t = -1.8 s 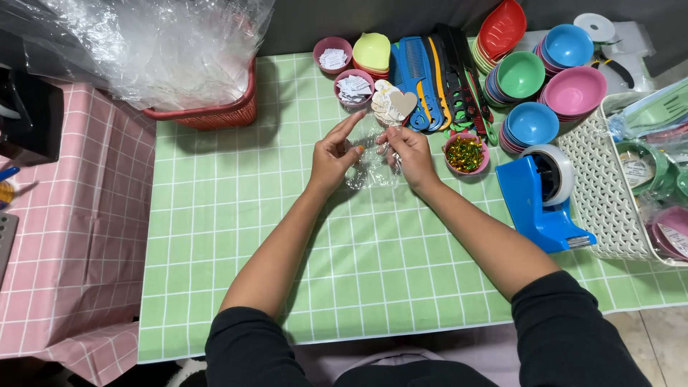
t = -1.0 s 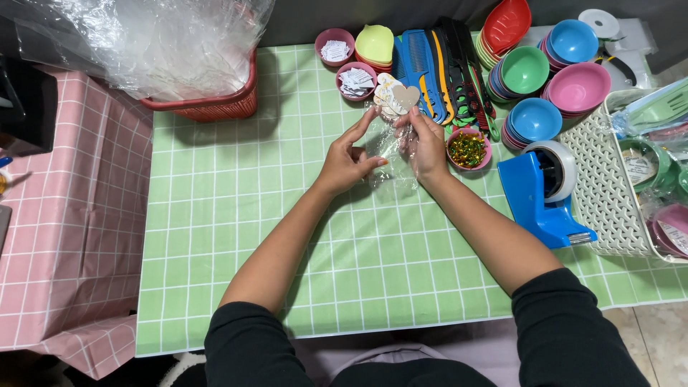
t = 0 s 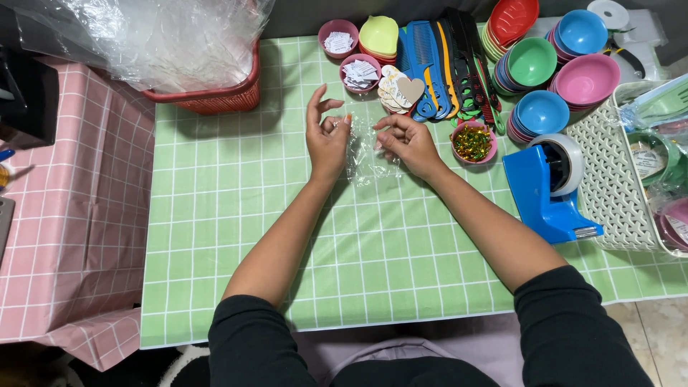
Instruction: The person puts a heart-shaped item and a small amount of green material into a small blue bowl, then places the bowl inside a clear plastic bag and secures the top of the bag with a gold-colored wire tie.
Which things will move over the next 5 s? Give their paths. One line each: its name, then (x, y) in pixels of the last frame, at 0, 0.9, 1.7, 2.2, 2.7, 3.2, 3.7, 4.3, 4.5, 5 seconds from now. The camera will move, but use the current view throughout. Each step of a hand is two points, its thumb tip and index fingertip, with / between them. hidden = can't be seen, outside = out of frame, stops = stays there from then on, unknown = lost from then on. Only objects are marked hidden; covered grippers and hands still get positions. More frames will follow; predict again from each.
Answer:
small clear plastic bag: (370, 156) (372, 133) (386, 141) (384, 146) (385, 148) (382, 149) (374, 146) (392, 117) (386, 115) (359, 127)
left hand: (346, 119)/(320, 86) (359, 127)/(348, 88) (377, 140)/(367, 96) (368, 136)/(358, 88) (371, 140)/(362, 90) (362, 125)/(358, 93) (359, 125)/(342, 82) (372, 135)/(379, 120) (367, 127)/(368, 103) (336, 117)/(336, 93)
right hand: (375, 134)/(375, 127) (385, 124)/(386, 116) (402, 110)/(389, 122) (398, 130)/(390, 127) (395, 127)/(384, 97) (409, 111)/(405, 82) (383, 130)/(408, 83) (406, 109)/(435, 77) (399, 114)/(411, 86) (381, 131)/(387, 100)

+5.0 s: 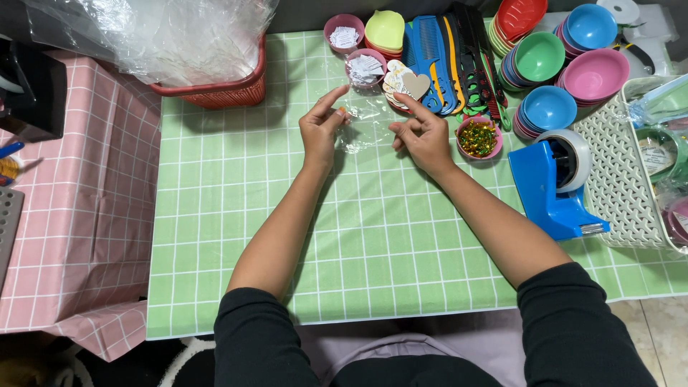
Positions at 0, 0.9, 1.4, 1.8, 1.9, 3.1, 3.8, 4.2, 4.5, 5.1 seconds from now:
small clear plastic bag: (365, 121) (369, 125) (372, 119) (371, 131) (372, 132) (367, 137) (393, 173) (399, 182) (399, 181) (389, 185)
small blue bowl: (550, 109) (550, 109) (550, 109) (550, 109) (548, 104) (410, 122) (405, 144) (400, 135) stops
left hand: (342, 111)/(343, 87) (347, 112)/(342, 84) (346, 111)/(342, 87) (351, 114)/(359, 99) (351, 115)/(360, 99) (348, 114)/(344, 86) (380, 130)/(378, 112) (392, 135)/(386, 124) (391, 137)/(380, 127) (391, 136)/(386, 133)
right hand: (388, 125)/(394, 95) (397, 116)/(395, 127) (418, 132)/(418, 125) (537, 129)/(545, 133) (533, 130)/(532, 130) (411, 144)/(411, 143) (427, 131)/(409, 125) (409, 127)/(407, 119) (409, 134)/(410, 119) (400, 136)/(410, 134)

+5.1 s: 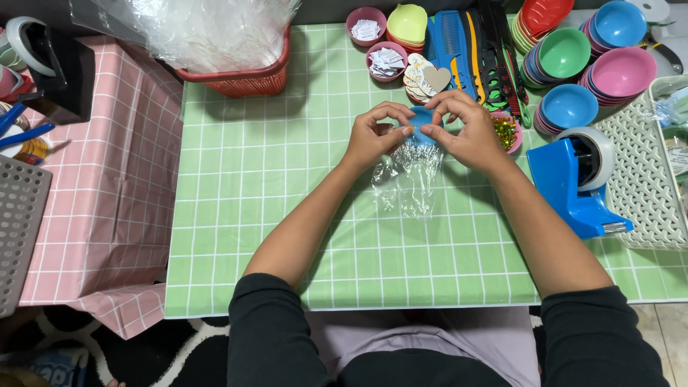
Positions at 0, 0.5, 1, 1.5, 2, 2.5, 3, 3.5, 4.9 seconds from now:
small clear plastic bag: (409, 176) (407, 171) (396, 181) (401, 181) (396, 175) (397, 171) (393, 170) (393, 158) (395, 157)
small blue bowl: (423, 127) (423, 127) (429, 124) (426, 117) (416, 116) (418, 114) (412, 121) (396, 104) (400, 107)
heart-shaped paper tag: (436, 78) (436, 78) (436, 78) (436, 78) (436, 78) (436, 78) (436, 78) (438, 78) (456, 77)
left hand: (412, 127)/(407, 124) (388, 112)/(382, 122) (392, 121)/(386, 129) (400, 136)/(396, 141) (397, 123)/(393, 121) (397, 120)/(392, 115) (396, 121)/(401, 94) (377, 108)/(384, 89) (381, 114)/(386, 92)
right hand: (422, 127)/(433, 125) (433, 102)/(432, 114) (443, 116)/(446, 107) (449, 107)/(452, 105) (430, 112)/(434, 96) (426, 118)/(432, 91) (431, 110)/(430, 103) (444, 107)/(439, 89) (460, 86)/(473, 72)

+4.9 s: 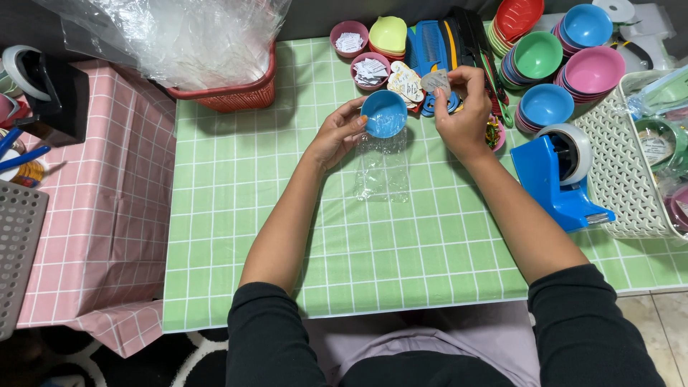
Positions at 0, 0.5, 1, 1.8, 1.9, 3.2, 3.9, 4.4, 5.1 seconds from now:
small clear plastic bag: (383, 162) (385, 174) (394, 186) (393, 181) (394, 180) (380, 177) (376, 176) (368, 176) (366, 181)
small blue bowl: (384, 114) (394, 126) (406, 139) (402, 133) (402, 131) (390, 136) (387, 145) (381, 145) (381, 149)
heart-shaped paper tag: (435, 83) (404, 109) (401, 132) (398, 133) (398, 130) (390, 133) (386, 143) (381, 143) (382, 147)
left hand: (367, 121)/(370, 100) (378, 131)/(379, 105) (391, 144)/(395, 115) (389, 137)/(391, 111) (388, 136)/(389, 110) (376, 122)/(382, 107) (374, 120)/(372, 124) stops
right hand: (438, 91)/(450, 77) (413, 101)/(408, 92) (405, 114)/(392, 120) (405, 116)/(394, 122) (410, 117)/(395, 120) (408, 124)/(397, 113) (401, 124)/(404, 131) (397, 125)/(398, 127) (399, 129)/(405, 138)

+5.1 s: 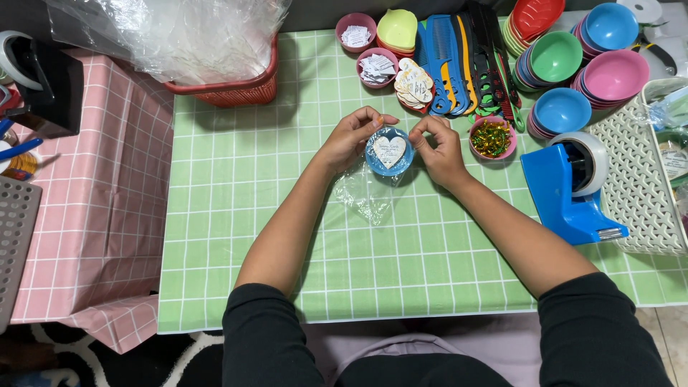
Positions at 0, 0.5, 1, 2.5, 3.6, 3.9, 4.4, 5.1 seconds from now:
small clear plastic bag: (371, 185) (367, 183) (368, 184) (371, 179) (377, 172) (377, 174) (376, 174) (374, 169)
small blue bowl: (388, 152) (384, 155) (384, 156) (376, 172) (385, 163) (382, 164) (380, 166) (370, 175)
heart-shaped paper tag: (389, 151) (384, 153) (386, 154) (378, 170) (387, 161) (386, 163) (382, 166) (374, 174)
left hand: (383, 119)/(380, 124) (384, 120)/(381, 125) (385, 120)/(382, 125) (384, 119)/(382, 124) (395, 129)/(395, 126) (396, 132)/(392, 132) stops
right hand: (407, 131)/(414, 141) (403, 135)/(408, 147) (407, 132)/(413, 142) (396, 141)/(402, 147) (398, 142)/(410, 138) (399, 137)/(408, 139) (395, 142)/(404, 141) (390, 148)/(396, 145)

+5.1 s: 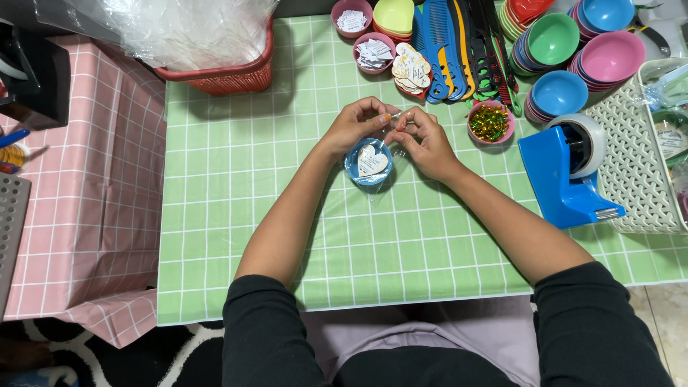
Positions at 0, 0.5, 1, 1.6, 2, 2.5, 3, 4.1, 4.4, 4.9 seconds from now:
small clear plastic bag: (372, 156) (385, 143) (380, 131) (381, 151) (381, 150) (372, 153) (376, 160) (385, 134) (389, 126) (388, 123)
small blue bowl: (369, 162) (380, 151) (382, 141) (386, 160) (387, 158) (389, 165) (390, 170) (395, 146) (397, 141) (388, 138)
heart-shaped paper tag: (372, 161) (382, 150) (379, 137) (381, 158) (383, 158) (383, 165) (384, 170) (390, 145) (393, 139) (384, 134)
left hand: (390, 117)/(387, 118) (385, 104)/(382, 101) (363, 97)/(356, 81) (374, 97)/(366, 112) (371, 93)/(370, 108) (362, 102)/(369, 93) (357, 122)/(368, 115) (362, 96)/(360, 100) (353, 84)/(355, 86) (370, 90)/(365, 92)
right hand: (388, 134)/(394, 131) (420, 103)/(441, 86) (393, 129)/(405, 96) (386, 143)/(384, 118) (390, 142)/(387, 111) (390, 148)/(388, 115) (388, 152)/(384, 119) (400, 129)/(407, 118) (407, 123)/(415, 111) (410, 111)/(413, 100)

